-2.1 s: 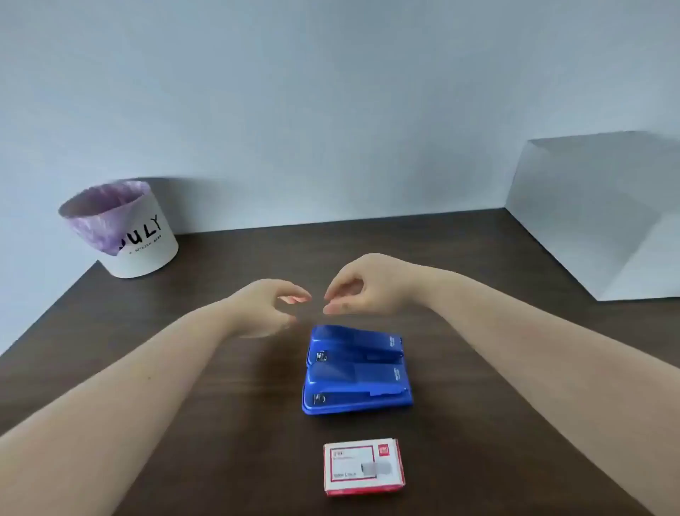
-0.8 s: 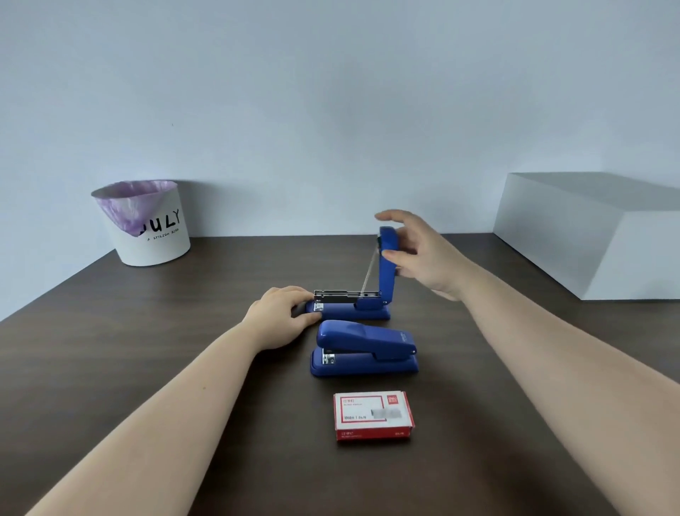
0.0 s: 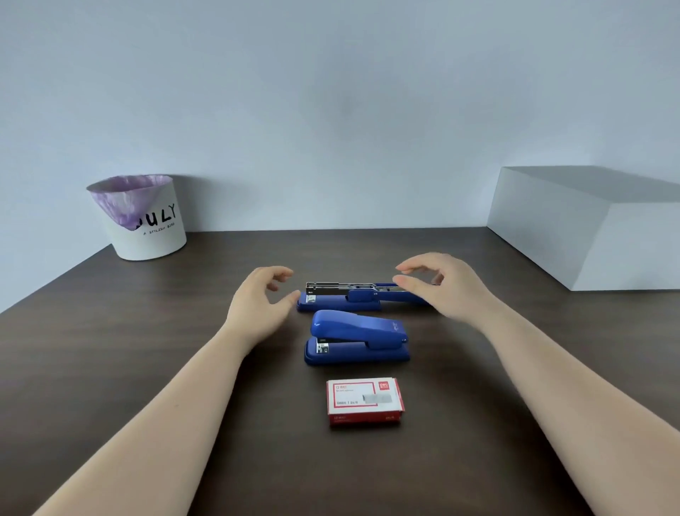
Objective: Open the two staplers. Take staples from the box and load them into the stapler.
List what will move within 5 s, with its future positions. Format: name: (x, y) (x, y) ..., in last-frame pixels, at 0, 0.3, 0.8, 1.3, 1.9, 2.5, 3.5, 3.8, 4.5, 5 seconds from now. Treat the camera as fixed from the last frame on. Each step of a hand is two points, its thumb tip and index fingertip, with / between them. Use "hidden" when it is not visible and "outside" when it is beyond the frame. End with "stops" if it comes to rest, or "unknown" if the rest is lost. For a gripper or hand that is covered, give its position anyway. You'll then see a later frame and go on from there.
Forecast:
blue stapler: (357, 337) (356, 338) (343, 320) (353, 319) (362, 323) stops
red and white staple box: (364, 400) (364, 400) (364, 400) (364, 400) (364, 400) (364, 400) (344, 365) (344, 355) (340, 364) (343, 372)
left hand: (295, 291)/(295, 272) (308, 322)/(322, 313) (319, 338)/(321, 328) (318, 333)/(316, 320) (313, 335)/(311, 315) (333, 331)/(326, 331) (341, 385)/(339, 351) (337, 377)/(327, 347) (322, 384)/(318, 352) (326, 388)/(328, 360)
right hand: (394, 277)/(394, 268) (335, 333)/(325, 308) (321, 304)/(303, 282) (404, 278)/(398, 251) (430, 331)/(419, 310) (393, 312)/(388, 301) (368, 376)/(357, 350) (380, 373)/(379, 345) (416, 383)/(410, 351) (373, 369)/(369, 370)

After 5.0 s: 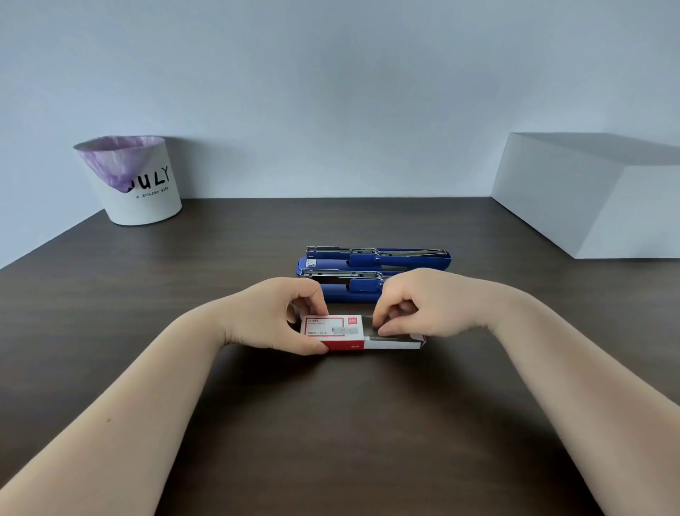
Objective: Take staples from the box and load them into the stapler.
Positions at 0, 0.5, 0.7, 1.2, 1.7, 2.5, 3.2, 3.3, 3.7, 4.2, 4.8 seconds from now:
blue stapler: (363, 260) (363, 260) (363, 260) (363, 260) (363, 260) (342, 258) (338, 257) (336, 257) (332, 255) (345, 253) (345, 253)
strip of staples: (380, 336) (378, 340) (379, 331) (371, 266) (356, 247) (345, 251) (345, 250) (338, 250) hidden hidden hidden
left hand: (328, 347)/(330, 319) (329, 347)/(331, 320) (329, 349)/(330, 321) (319, 270)/(324, 263) (294, 254)/(306, 246) (296, 260)/(312, 254) (298, 259)/(312, 254) (297, 259)/(311, 254) (297, 259)/(311, 253) (287, 268)/(283, 276) (317, 342)/(318, 321)
right hand: (375, 329)/(371, 330) (376, 339)/(369, 338) (379, 334)/(373, 331) (380, 272)/(371, 265) (362, 240)/(352, 244) (350, 245)/(343, 245) (361, 243)/(363, 253) (353, 243)/(356, 254) (341, 244)/(341, 254) (363, 307)/(363, 307) (386, 337)/(378, 335)

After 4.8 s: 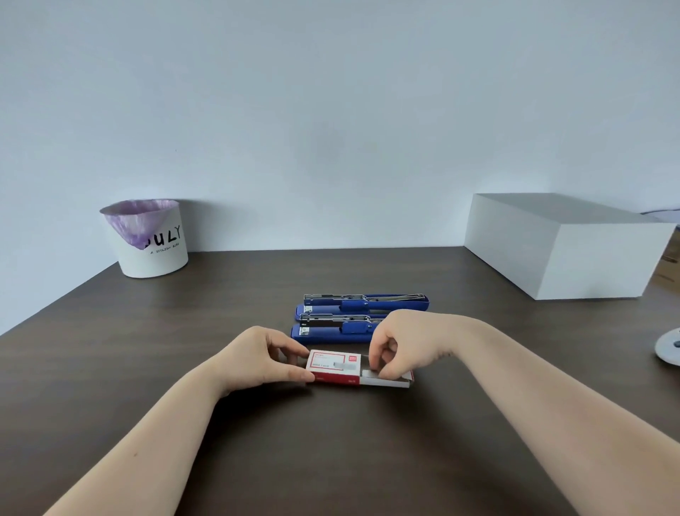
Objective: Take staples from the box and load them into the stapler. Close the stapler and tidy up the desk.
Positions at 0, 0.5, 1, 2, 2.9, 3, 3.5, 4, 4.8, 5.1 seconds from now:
blue stapler: (354, 329) (354, 329) (354, 329) (344, 331) (340, 329) (339, 330) (354, 329) stops
strip of staples: (372, 373) (363, 311) (347, 310) (335, 319) hidden hidden hidden hidden hidden hidden
left hand: (316, 378)/(316, 359) (315, 381)/(315, 368) (281, 317)/(287, 313) (301, 335)/(306, 321) (301, 334)/(305, 321) (301, 335)/(305, 320) (314, 351)/(305, 348) (333, 385)/(330, 356) (338, 395)/(333, 349) (280, 319)/(287, 325)
right hand: (375, 372)/(368, 371) (366, 319)/(367, 314) (351, 304)/(345, 306) (335, 320)/(330, 317) (331, 314)/(327, 329) (332, 314)/(324, 325) (353, 377)/(358, 362) (386, 357)/(384, 336) (394, 322)/(383, 321) (417, 296)/(416, 279)

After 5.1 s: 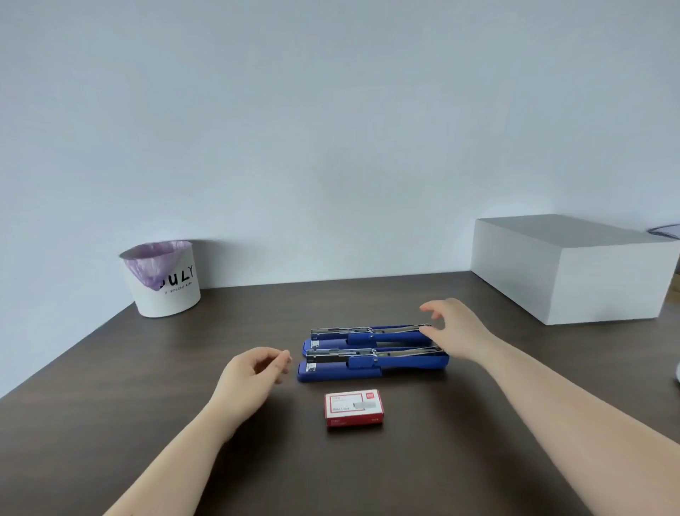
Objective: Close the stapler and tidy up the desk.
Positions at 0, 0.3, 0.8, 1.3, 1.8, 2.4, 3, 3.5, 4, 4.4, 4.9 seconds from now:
blue stapler: (359, 338) (361, 338) (358, 336) (354, 337) (337, 336) (327, 337) (327, 337) (327, 337) (327, 337) (327, 337) (334, 331)
blue stapler: (361, 364) (361, 364) (361, 364) (361, 364) (361, 364) (358, 362) (347, 357) stops
left hand: (287, 356)/(293, 362) (288, 347)/(293, 342) (299, 356)/(307, 337) (302, 348)/(309, 335) (306, 346)/(308, 334) (296, 374)/(312, 354) (316, 376)/(310, 357) (315, 378)/(310, 360) (316, 376)/(310, 358) (317, 374)/(312, 354) (315, 367)/(311, 354)
right hand: (422, 326)/(420, 309) (411, 338)/(415, 321) (414, 336)/(416, 302) (374, 296)/(376, 274) (334, 326)/(325, 317) (392, 370)/(390, 350) (356, 330)/(339, 296) (327, 355)/(314, 339) (359, 328)/(355, 323) (366, 333)/(362, 331) (354, 335)/(352, 329)

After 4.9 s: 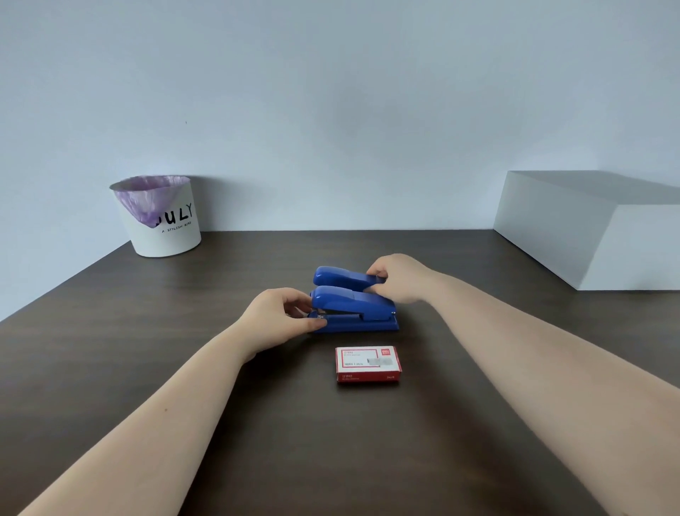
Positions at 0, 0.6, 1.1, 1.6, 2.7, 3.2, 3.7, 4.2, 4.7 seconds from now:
blue stapler: (352, 281) (370, 280) (384, 279) (417, 272) (443, 252) (472, 238) (487, 230) (492, 225) (490, 214)
blue stapler: (355, 309) (355, 310) (354, 310) (363, 299) (396, 281) (424, 263) (438, 256) (437, 255) (438, 249)
left hand: (325, 319)/(321, 305) (326, 320)/(320, 306) (329, 324)/(323, 307) (337, 295)/(333, 284) (383, 259)/(380, 259) (411, 245)/(404, 248) (422, 238)/(416, 241) stops
right hand: (368, 288)/(366, 282) (381, 288)/(386, 284) (393, 285)/(402, 283) (423, 277)/(433, 277) (449, 260)/(458, 259) (478, 244)/(490, 252) (496, 236)/(504, 243) (505, 232)/(508, 226) (437, 228)/(450, 248)

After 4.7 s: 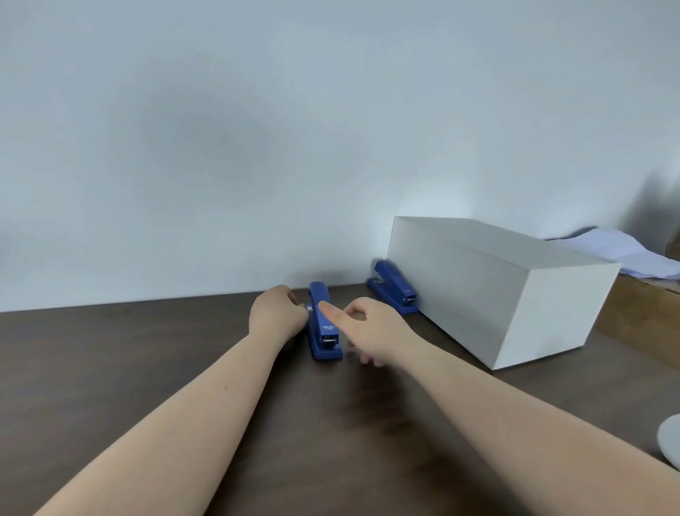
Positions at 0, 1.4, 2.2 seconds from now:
blue stapler: (324, 321) (368, 287) (374, 287)
right hand: (320, 303)/(339, 326) (384, 289)/(394, 291) (380, 290)/(393, 306)

